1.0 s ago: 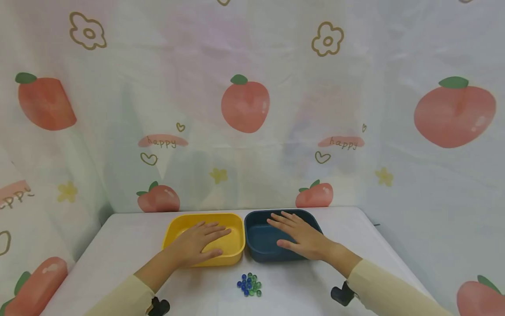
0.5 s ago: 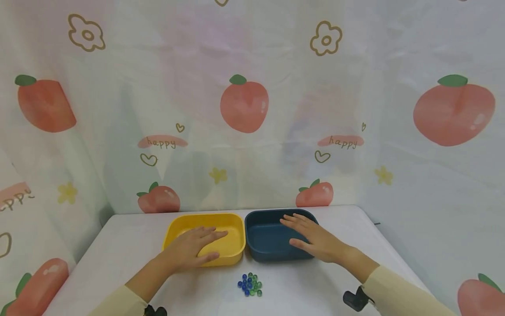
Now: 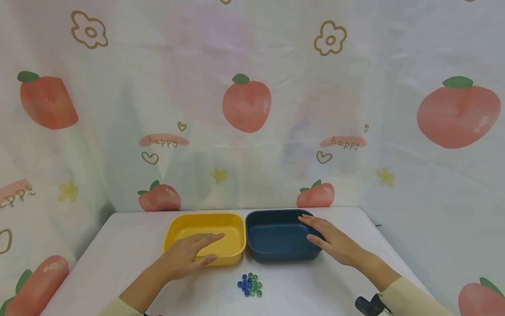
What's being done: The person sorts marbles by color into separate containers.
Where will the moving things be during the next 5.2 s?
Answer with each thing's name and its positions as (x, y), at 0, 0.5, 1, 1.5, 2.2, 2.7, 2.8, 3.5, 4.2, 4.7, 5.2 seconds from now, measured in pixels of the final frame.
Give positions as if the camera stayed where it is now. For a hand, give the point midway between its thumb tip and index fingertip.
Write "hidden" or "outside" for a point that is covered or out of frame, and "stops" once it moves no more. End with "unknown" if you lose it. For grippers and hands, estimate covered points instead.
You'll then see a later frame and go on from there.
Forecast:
left hand: (230, 245) (228, 248) (226, 251) (225, 260) (226, 268) (230, 268) (230, 268) (233, 265) (238, 267) (241, 269) (245, 272)
right hand: (312, 227) (324, 225) (330, 227) (332, 228) (331, 232) (331, 233) stops

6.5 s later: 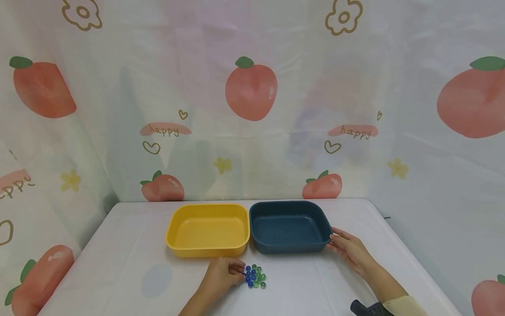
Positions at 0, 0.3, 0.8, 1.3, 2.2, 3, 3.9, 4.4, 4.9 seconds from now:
blue glass marble: (244, 275) (244, 275) (245, 275) (244, 273) (250, 267) (249, 257) (248, 247) (248, 240) (252, 234)
left hand: (255, 273) (255, 274) (254, 274) (255, 272) (258, 265) (257, 253) (257, 243) (255, 236) (258, 231)

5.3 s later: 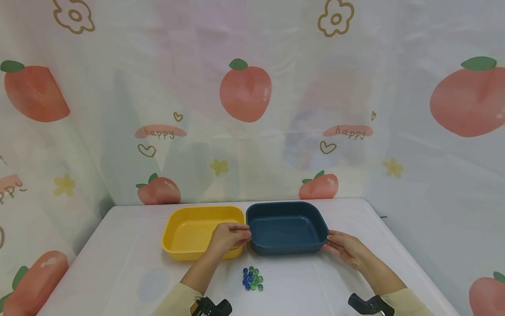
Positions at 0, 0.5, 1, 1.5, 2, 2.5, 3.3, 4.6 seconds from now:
blue glass marble: (250, 233) (252, 234) (252, 234) (265, 233) (279, 233) (295, 233) stops
left hand: (259, 229) (261, 230) (262, 231) (262, 231) (261, 237) (259, 251) (251, 272) (254, 279)

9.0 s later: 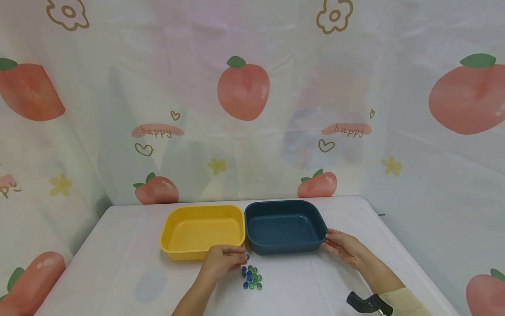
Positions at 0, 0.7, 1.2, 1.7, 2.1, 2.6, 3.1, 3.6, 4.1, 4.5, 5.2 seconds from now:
blue glass marble: (247, 256) (247, 243) (246, 235) (247, 232) (248, 230) (248, 229) (263, 242) hidden hidden hidden hidden
left hand: (256, 252) (256, 240) (254, 233) (255, 228) (256, 226) (256, 226) (256, 226) (255, 227) (254, 232) (250, 242) (246, 258)

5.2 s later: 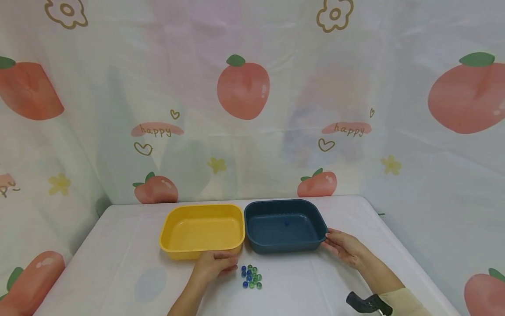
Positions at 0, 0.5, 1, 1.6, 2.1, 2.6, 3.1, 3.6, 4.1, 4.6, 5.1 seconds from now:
blue glass marble: (244, 273) (244, 273) (244, 273) (244, 273) (244, 273) (243, 273) (242, 273) (242, 272) (242, 271) (244, 264) (244, 257)
left hand: (246, 257) (248, 264) (251, 268) (253, 270) (254, 272) (254, 272) (252, 272) (252, 272) (251, 269) (253, 262) (253, 255)

